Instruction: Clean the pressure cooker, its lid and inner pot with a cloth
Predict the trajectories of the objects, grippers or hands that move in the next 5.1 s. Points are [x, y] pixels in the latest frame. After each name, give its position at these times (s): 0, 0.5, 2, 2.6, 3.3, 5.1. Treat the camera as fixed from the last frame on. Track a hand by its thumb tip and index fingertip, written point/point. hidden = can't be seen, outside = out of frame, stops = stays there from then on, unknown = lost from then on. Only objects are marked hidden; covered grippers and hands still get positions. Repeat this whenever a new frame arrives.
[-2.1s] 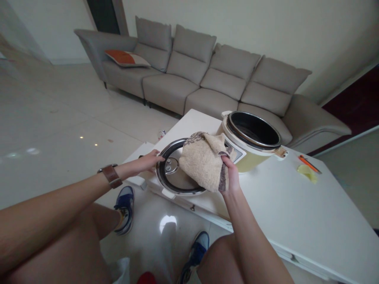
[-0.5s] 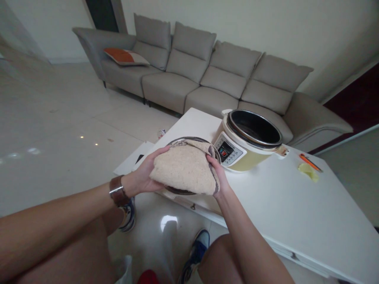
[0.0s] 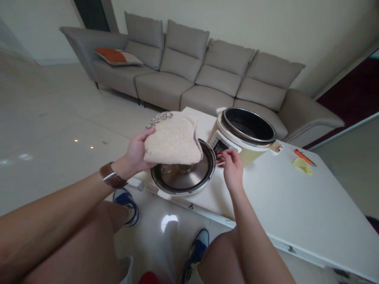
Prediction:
beige patterned cloth: [174, 140] [187, 151] [201, 163] [199, 170] [188, 151] [175, 142]
left hand: [160, 127]/[172, 133] [189, 152]/[193, 152] [200, 177]/[208, 170] [193, 184]/[202, 179] [182, 158]/[188, 156] [177, 150]/[181, 146]
right hand: [223, 152]/[223, 154] [215, 162]/[212, 165] [216, 163]/[210, 174] [215, 162]/[211, 170] stops

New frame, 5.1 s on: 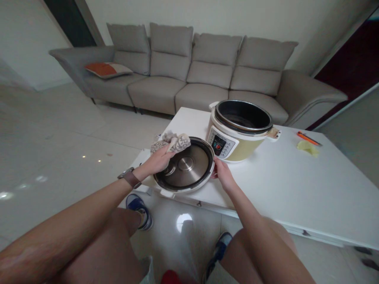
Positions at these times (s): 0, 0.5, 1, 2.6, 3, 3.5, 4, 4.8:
beige patterned cloth: [172, 144] [171, 143] [191, 150] hidden [184, 171] [177, 168] [151, 132] [184, 165]
left hand: [175, 151]/[179, 147] [177, 144]/[180, 139] [195, 154]/[200, 147] unknown
right hand: [214, 155]/[211, 167] [214, 155]/[211, 166] [213, 155]/[211, 167] [214, 155]/[210, 162] [214, 155]/[212, 164] [214, 155]/[215, 160] stops

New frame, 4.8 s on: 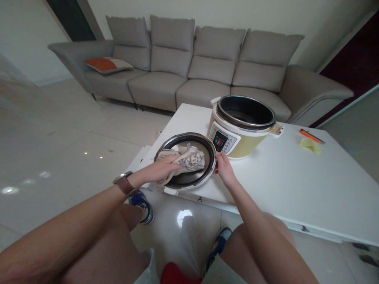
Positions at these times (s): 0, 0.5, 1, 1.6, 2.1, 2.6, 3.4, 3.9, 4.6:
beige patterned cloth: [185, 161] [148, 127] [183, 139] [197, 156] [187, 170] [187, 165] [188, 157] [183, 169] [184, 178]
left hand: [182, 164]/[190, 159] [138, 123]/[145, 122] [187, 140]/[191, 134] [197, 159]/[205, 152] [179, 166]/[189, 166] unknown

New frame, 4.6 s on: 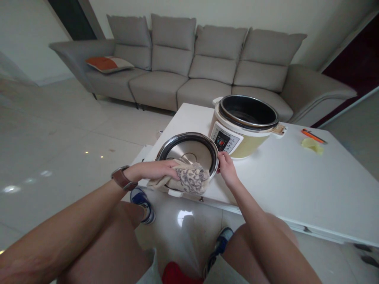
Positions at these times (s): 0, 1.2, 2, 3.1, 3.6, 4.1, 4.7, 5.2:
beige patterned cloth: [187, 177] [189, 165] [190, 155] [192, 158] [167, 133] [184, 151] [166, 129] [192, 153]
left hand: [181, 180]/[187, 180] [190, 170]/[194, 170] [190, 165]/[194, 161] [194, 168]/[197, 165] [156, 128]/[159, 129] [191, 161]/[195, 158] [162, 126]/[166, 125] [196, 159]/[203, 155]

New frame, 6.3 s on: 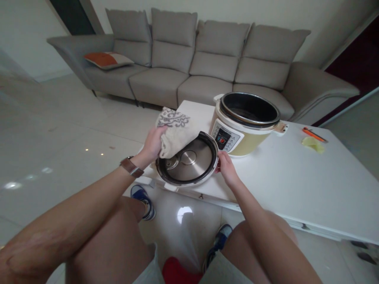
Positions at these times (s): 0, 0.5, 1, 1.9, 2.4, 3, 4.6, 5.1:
beige patterned cloth: [176, 131] [165, 124] [171, 130] [189, 149] [173, 124] [196, 156] [178, 161] [187, 154]
left hand: [167, 127]/[171, 127] [165, 130]/[168, 126] [169, 135]/[173, 130] [189, 147]/[193, 144] [168, 121]/[171, 116] [197, 158]/[205, 151] [174, 154]/[181, 153] [187, 154]/[193, 148]

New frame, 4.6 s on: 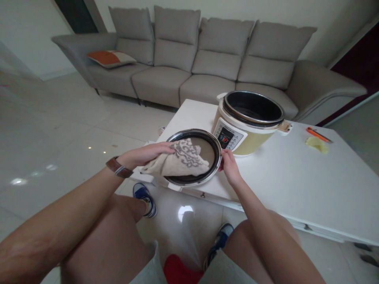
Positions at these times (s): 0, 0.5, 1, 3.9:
beige patterned cloth: [181, 159] [190, 152] hidden [206, 161]
left hand: [177, 152]/[184, 152] [190, 153]/[196, 147] unknown

